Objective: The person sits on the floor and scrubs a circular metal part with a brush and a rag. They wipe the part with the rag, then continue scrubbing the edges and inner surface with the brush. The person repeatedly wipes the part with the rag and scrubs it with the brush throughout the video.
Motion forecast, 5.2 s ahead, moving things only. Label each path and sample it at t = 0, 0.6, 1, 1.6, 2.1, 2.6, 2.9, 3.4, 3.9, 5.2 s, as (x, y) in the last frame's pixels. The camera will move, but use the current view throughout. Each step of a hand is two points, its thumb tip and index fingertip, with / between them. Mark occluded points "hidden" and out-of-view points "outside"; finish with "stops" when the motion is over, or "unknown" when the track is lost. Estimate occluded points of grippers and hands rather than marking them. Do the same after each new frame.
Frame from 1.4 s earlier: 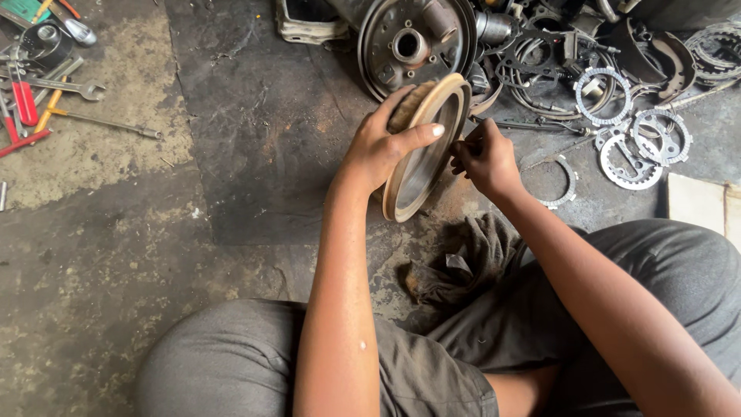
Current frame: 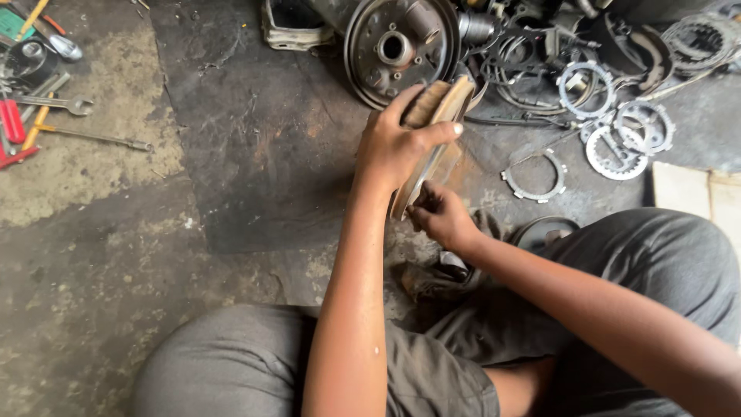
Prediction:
small piece of sandpaper: (410, 210) hidden hidden (413, 208) (418, 210) (423, 212) (433, 162) (451, 66) (454, 94) (465, 6)
left hand: (454, 128)/(416, 83) (464, 131)/(422, 83) (442, 120)/(400, 88) (441, 109)/(407, 81) (441, 117)/(404, 81) (419, 104)/(401, 82) (435, 123)/(403, 93) (440, 105)/(414, 73) (434, 108)/(409, 78) (442, 119)/(419, 85)
right hand: (413, 207)/(408, 196) (443, 157)/(447, 143) (416, 194)/(418, 191) (417, 205)/(421, 197) (454, 124)/(460, 119) (421, 202)/(419, 205) (438, 160)/(442, 157) (455, 70)/(460, 74) (467, 95)/(465, 92) (464, 21)/(457, 13)

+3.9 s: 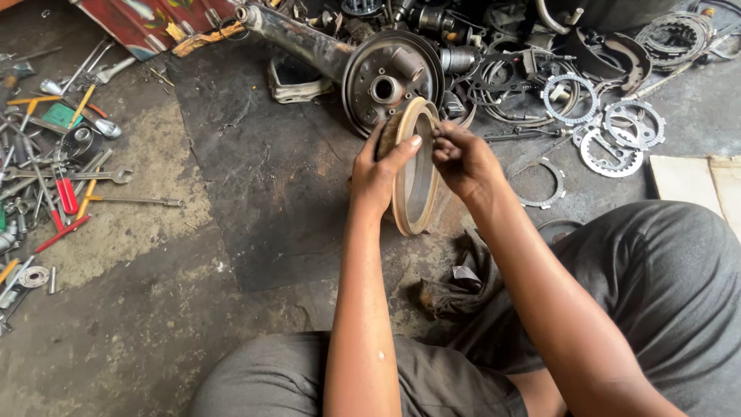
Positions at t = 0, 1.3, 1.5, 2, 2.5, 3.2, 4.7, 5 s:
rusty round metal brake drum: (412, 166) (415, 171) (429, 187) (427, 173) (414, 169) stops
small piece of sandpaper: (438, 126) (436, 54) (407, 3) (461, 146) (449, 153) hidden (442, 171) (455, 156)
left hand: (415, 142)/(394, 118) (423, 150)/(403, 123) (451, 166)/(418, 125) (439, 155)/(411, 122) (415, 149)/(394, 122) (410, 147)/(392, 122) (422, 155)/(394, 122) (419, 154)/(393, 123)
right hand: (449, 126)/(447, 124) (437, 66)/(430, 60) (426, 23)/(427, 8) (467, 157)/(461, 148) (449, 159)/(452, 150) (426, 211)/(429, 201) (439, 169)/(447, 167) (427, 209)/(427, 187)

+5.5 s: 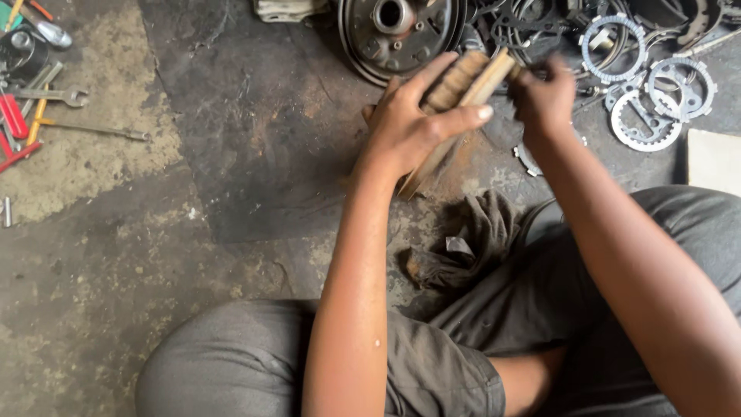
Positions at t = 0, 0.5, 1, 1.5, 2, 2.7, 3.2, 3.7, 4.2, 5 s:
rusty round metal brake drum: (456, 116) (451, 114) (433, 117) (434, 115) (442, 116) (438, 113) (444, 116) (441, 112) (446, 116) (434, 113)
small piece of sandpaper: (514, 72) (486, 103) (474, 98) (471, 100) hidden hidden hidden hidden hidden (475, 102)
left hand: (481, 120)/(443, 56) (474, 106)/(436, 50) (438, 98)/(409, 57) (440, 101)/(413, 52) (452, 109)/(428, 49) (451, 101)/(415, 49) (456, 105)/(423, 47) (450, 98)/(418, 45) (459, 108)/(430, 49) (439, 97)/(411, 52)
right hand: (513, 67)/(522, 73) (485, 101)/(497, 102) (473, 97)/(488, 100) (467, 103)/(475, 101) (460, 126)/(461, 116) (451, 147)/(452, 132) (474, 88)/(483, 80) (462, 136)/(462, 126) (447, 155)/(447, 143) (475, 93)/(489, 90)

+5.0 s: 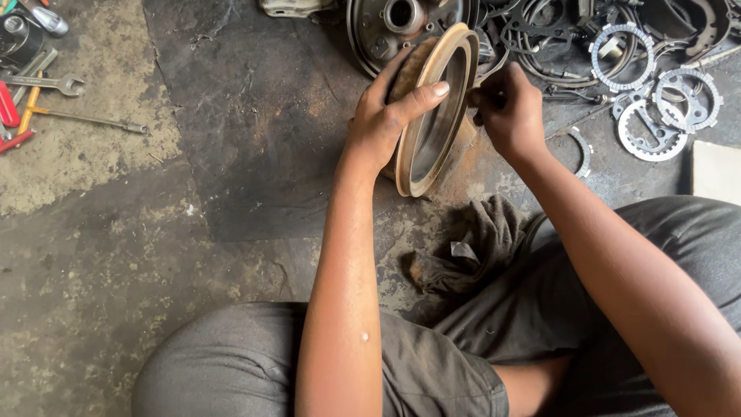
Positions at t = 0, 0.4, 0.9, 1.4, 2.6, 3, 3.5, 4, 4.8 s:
rusty round metal brake drum: (433, 111) (435, 111) (436, 104) (433, 103) (436, 104) (440, 105) (445, 101) (437, 104) (428, 109)
small piece of sandpaper: (472, 102) (466, 103) (425, 182) (440, 156) (461, 122) (459, 123) (457, 125) (454, 127) (507, 76)
left hand: (438, 96)/(411, 50) (444, 97)/(420, 44) (449, 77)/(419, 38) (439, 79)/(416, 36) (444, 78)/(416, 38) (457, 86)/(418, 35) (464, 91)/(419, 42) (451, 90)/(413, 39) (440, 102)/(407, 57)
right hand: (473, 93)/(487, 91) (463, 102)/(474, 101) (422, 182)/(422, 180) (439, 154)/(443, 153) (460, 121)/(469, 115) (451, 130)/(456, 122) (443, 157)/(440, 158) (456, 126)/(470, 122) (512, 70)/(528, 71)

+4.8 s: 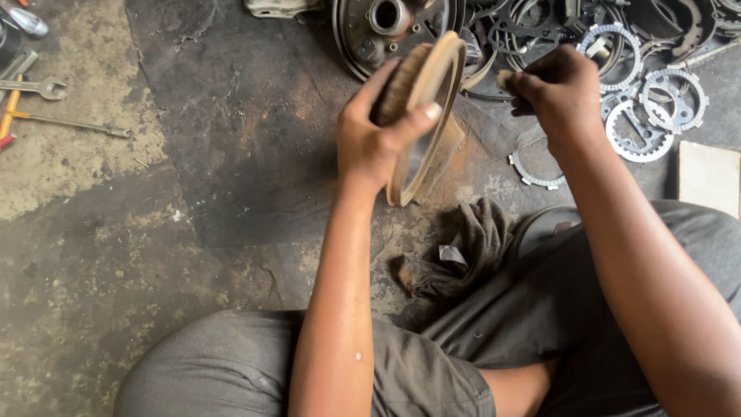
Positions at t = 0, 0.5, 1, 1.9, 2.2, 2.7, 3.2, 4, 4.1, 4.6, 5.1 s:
rusty round metal brake drum: (421, 118) (456, 127) (424, 114) (394, 126) (406, 124) (412, 157) (416, 151) (399, 138) (400, 134) (400, 133) (406, 133)
small piece of sandpaper: (505, 80) (524, 59) (527, 53) (501, 76) (491, 84) (480, 88) (438, 90) (468, 82) (448, 96) (443, 97) (425, 140)
left hand: (432, 112)/(399, 63) (469, 181)/(442, 91) (442, 162)/(403, 85) (378, 122)/(337, 94) (378, 123)/(368, 93) (398, 84)/(393, 90) (383, 89)/(379, 103) (409, 95)/(369, 68) (403, 87)/(371, 65) (424, 100)/(384, 60) (438, 111)/(394, 67)
right hand: (510, 73)/(527, 74) (536, 54)/(555, 55) (543, 44)/(558, 49) (515, 71)/(516, 63) (500, 80)/(493, 79) (479, 91)/(479, 76) (445, 73)/(442, 71) (473, 70)/(479, 65) (453, 94)/(460, 88) (448, 93)/(455, 91) (447, 100)/(455, 94)

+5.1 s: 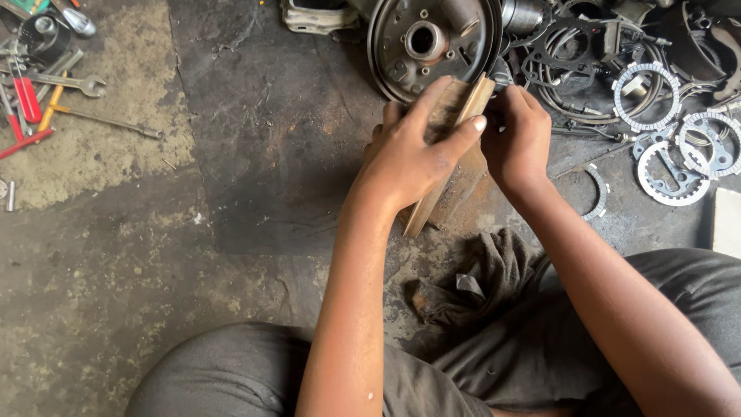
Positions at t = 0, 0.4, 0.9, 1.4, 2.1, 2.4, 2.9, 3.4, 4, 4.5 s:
rusty round metal brake drum: (446, 145) (452, 142) (434, 142) (492, 127) (447, 127) (453, 137) (460, 127) (459, 129) (458, 127) (468, 127)
small piece of sandpaper: (460, 151) (444, 180) (425, 213) hidden hidden hidden hidden hidden hidden hidden
left hand: (484, 127)/(439, 77) (492, 131)/(446, 70) (450, 108)/(416, 70) (535, 144)/(487, 84) (472, 90)/(428, 59) (471, 101)/(440, 64) (491, 106)/(449, 59) (487, 103)/(452, 64) (487, 102)/(452, 58) (502, 107)/(461, 62)
right hand: (487, 113)/(496, 108) (472, 129)/(465, 128) (426, 215)/(433, 212) (500, 119)/(492, 115) (443, 190)/(448, 190) (447, 187)/(449, 179) (494, 110)/(494, 110) (458, 162)/(459, 154) (442, 208)/(447, 206) (522, 100)/(526, 104)

